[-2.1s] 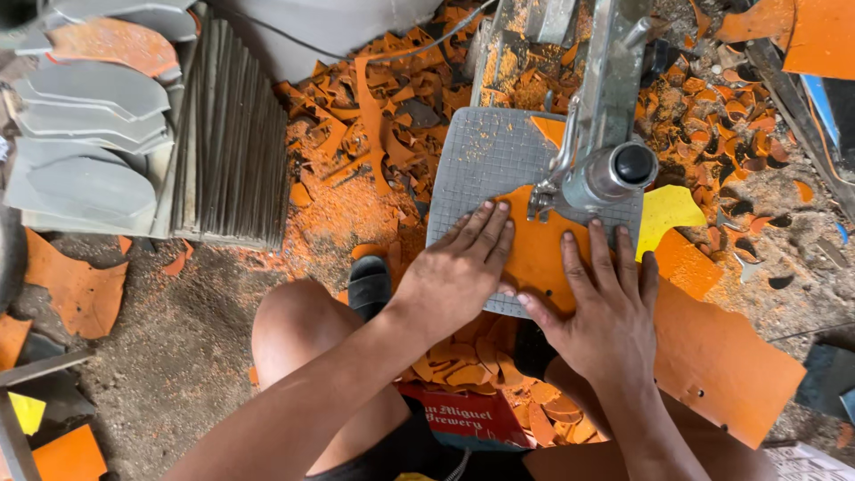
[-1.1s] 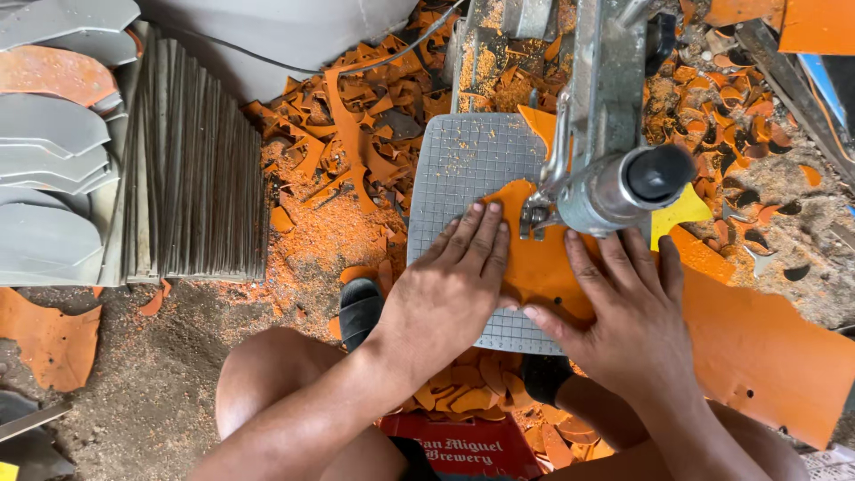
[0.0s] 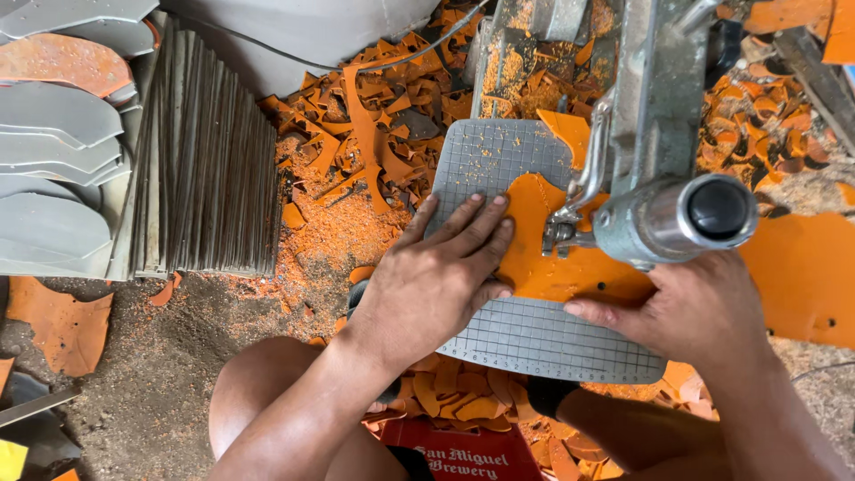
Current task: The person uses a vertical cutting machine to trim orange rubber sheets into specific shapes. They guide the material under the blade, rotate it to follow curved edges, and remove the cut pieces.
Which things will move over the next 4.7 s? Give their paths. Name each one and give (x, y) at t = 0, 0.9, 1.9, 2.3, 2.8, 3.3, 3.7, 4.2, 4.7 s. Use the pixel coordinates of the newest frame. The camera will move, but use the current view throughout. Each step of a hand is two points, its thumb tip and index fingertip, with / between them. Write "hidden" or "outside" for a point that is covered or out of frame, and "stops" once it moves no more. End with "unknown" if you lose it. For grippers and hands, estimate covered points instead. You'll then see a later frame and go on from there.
large orange rubber sheet: (755, 267) (738, 172) (598, 130) (583, 123) (574, 111) (580, 101) (569, 107) stops
left hand: (504, 299)/(504, 228) (509, 283)/(507, 219) (538, 283)/(496, 228) (539, 280)/(497, 226) (490, 295)/(497, 248) (491, 294)/(500, 246) (493, 291)/(499, 244) (493, 291)/(499, 243) (499, 302)/(500, 236)
right hand: (568, 317)/(611, 244) (592, 295)/(623, 215) (642, 203)/(665, 175) (608, 201)/(640, 161) (624, 170)/(640, 143) (631, 95)/(634, 95) (632, 101)/(646, 78) (632, 105)/(644, 70) (633, 93)/(623, 97)

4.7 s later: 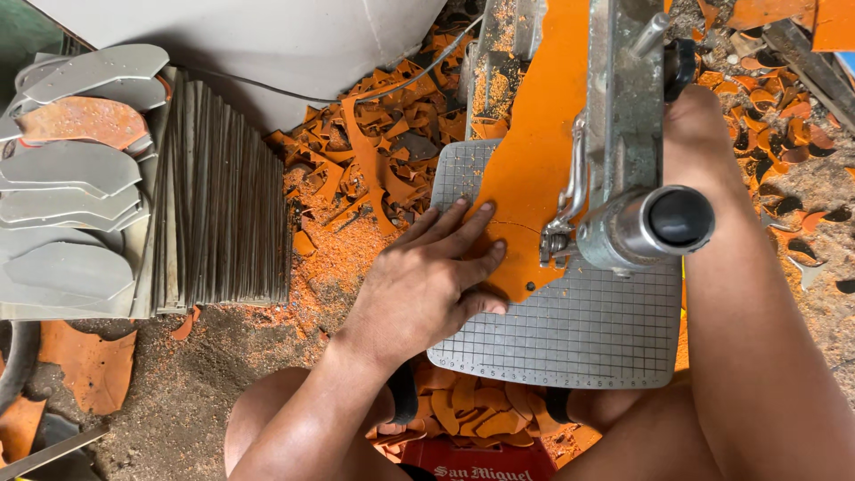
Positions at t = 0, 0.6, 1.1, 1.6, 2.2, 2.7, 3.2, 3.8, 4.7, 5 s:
large orange rubber sheet: (554, 120) (571, 137) (565, 132) (786, 260) (780, 354) (782, 355) (784, 356) (787, 346) (790, 337) (792, 335)
rounded orange rubber cutout: hidden hidden hidden (503, 278) (523, 285) (525, 286) (527, 281) (526, 271) (530, 256) (531, 252)
left hand: (504, 314)/(500, 249) (497, 277)/(512, 228) (506, 246)/(517, 196) (495, 325)/(489, 277) (528, 333)/(511, 281) (534, 333)/(517, 284) (495, 326)/(515, 280) (512, 316)/(522, 269) (513, 304)/(522, 257) (516, 301)/(520, 253)
right hand: (619, 101)/(610, 105) (713, 104)/(604, 90) (628, 110)/(610, 77) (617, 255)/(633, 213) (597, 375)/(625, 293) (595, 376)/(625, 292) (591, 358)/(626, 282) (597, 347)/(631, 281) (594, 330)/(630, 280) (599, 325)/(633, 275)

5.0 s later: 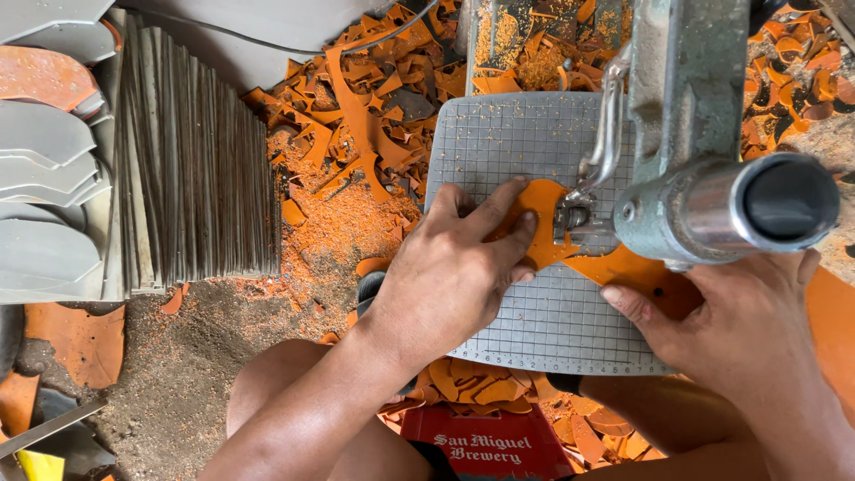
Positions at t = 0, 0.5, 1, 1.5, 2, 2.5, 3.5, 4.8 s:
large orange rubber sheet: (826, 314) (826, 319) (827, 306) (694, 261) (823, 317) (821, 313) (722, 278) (622, 230)
rounded orange rubber cutout: (540, 223) (537, 215) (533, 189) (518, 225) (533, 360) hidden hidden hidden
left hand: (522, 277)/(528, 225) (522, 267)/(525, 214) (530, 245)/(529, 196) (489, 245)/(496, 215) (502, 373)/(520, 317) (527, 370)/(529, 299) (524, 340)/(534, 286) (508, 312)/(529, 253)
right hand: (609, 300)/(649, 247) (610, 288)/(643, 247) (609, 256)/(645, 227) (640, 261)/(672, 210) (609, 340)/(633, 246) (598, 358)/(636, 223) (659, 352)/(717, 218) (632, 273)/(690, 163)

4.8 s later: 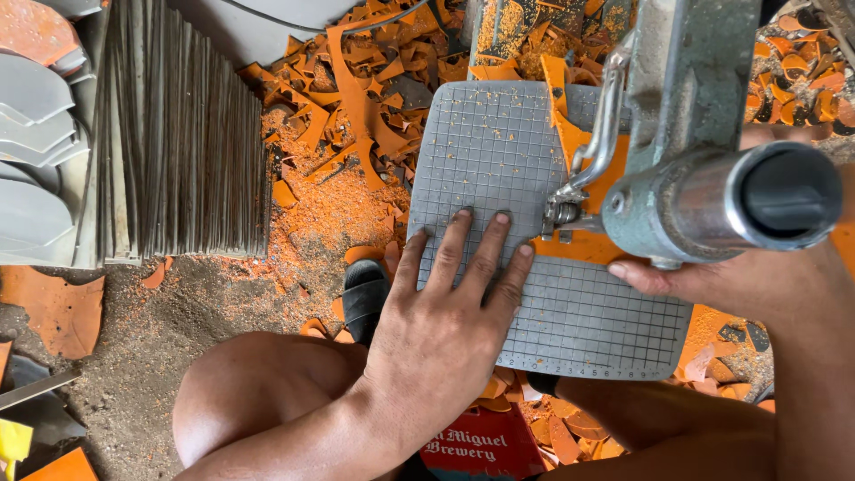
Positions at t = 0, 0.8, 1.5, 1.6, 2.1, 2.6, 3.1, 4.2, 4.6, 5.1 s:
large orange rubber sheet: (615, 234) (691, 264) (784, 373) (778, 384) (555, 377) (519, 349) (525, 352) (518, 343) (475, 331) (449, 326)
left hand: (492, 309)/(518, 249) (508, 276)/(524, 223) (522, 245)/(537, 189) (523, 242)/(539, 186) (553, 295)/(525, 199) (511, 427)/(496, 296) (538, 432)/(509, 321) (538, 421)/(512, 312) (521, 404)/(504, 296) (497, 394)/(496, 281)
right hand: (621, 279)/(688, 171) (614, 276)/(659, 229) (581, 286)/(672, 226) (578, 285)/(674, 225) (567, 318)/(667, 275) (614, 365)/(618, 328) (621, 367)/(621, 338) (627, 355)/(625, 323) (617, 345)/(615, 314) (598, 336)/(596, 305)

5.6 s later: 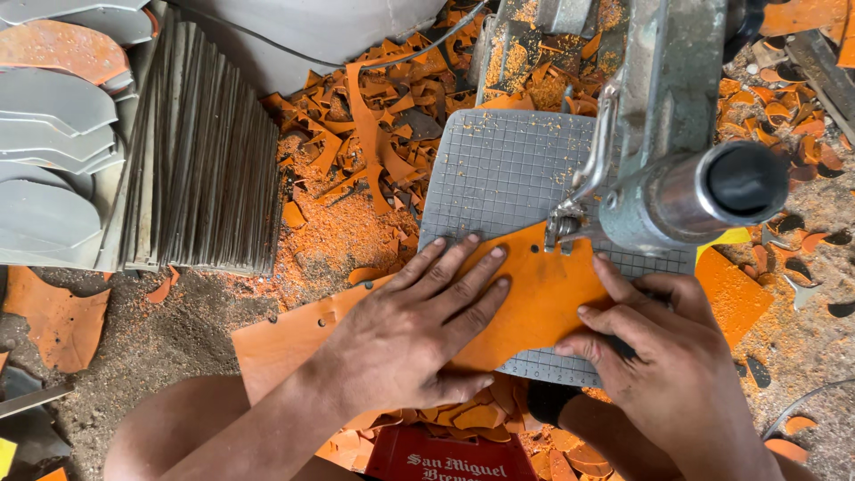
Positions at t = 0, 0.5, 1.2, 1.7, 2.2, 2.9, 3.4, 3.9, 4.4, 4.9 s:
large orange rubber sheet: (434, 321) (433, 303) (440, 287) (435, 272) (440, 244) (440, 197) (445, 161) (478, 122) (536, 101) (590, 103)
left hand: (480, 386)/(499, 282) (527, 343)/(510, 246) (532, 323)/(509, 232) (531, 313)/(514, 220) (528, 300)/(524, 206) (523, 281)/(535, 188) (514, 264)/(542, 174) (520, 236)/(546, 152) (534, 212)/(564, 153) (557, 201)/(584, 146)
right hand: (577, 346)/(583, 317) (567, 328)/(577, 309) (607, 311)/(588, 284) (614, 297)/(599, 274) (609, 289)/(596, 269) (592, 287)/(599, 263) (585, 286)/(596, 261) (585, 303)/(600, 272) (581, 332)/(605, 287) (566, 333)/(606, 309)

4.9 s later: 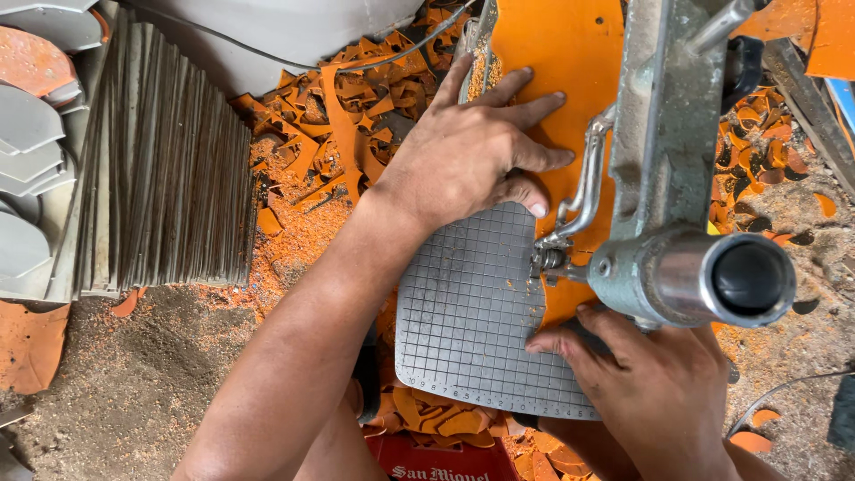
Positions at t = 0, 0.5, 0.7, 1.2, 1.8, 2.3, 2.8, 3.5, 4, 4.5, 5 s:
large orange rubber sheet: (574, 120) (593, 119) (593, 113) (590, 144) (593, 139) (587, 116) (588, 110) (550, 114) (443, 144) (407, 216) (412, 241)
left hand: (541, 220)/(567, 163) (557, 209)/(562, 130) (543, 203)/(537, 141) (513, 319)/(510, 303) (512, 301)/(515, 294) (513, 287)/(516, 279) (510, 268)/(515, 259) (427, 287)/(432, 275) (480, 305)/(484, 283) (456, 286)/(447, 161) (465, 279)/(436, 172)
right hand: (550, 350)/(589, 326) (559, 332)/(578, 259) (558, 334)/(577, 285) (548, 321)/(584, 257) (552, 307)/(594, 220) (565, 285)/(579, 233) (565, 273)/(588, 254) (560, 381)/(578, 343) (533, 335)/(542, 304) (565, 320)/(575, 300) (573, 307)/(588, 286)

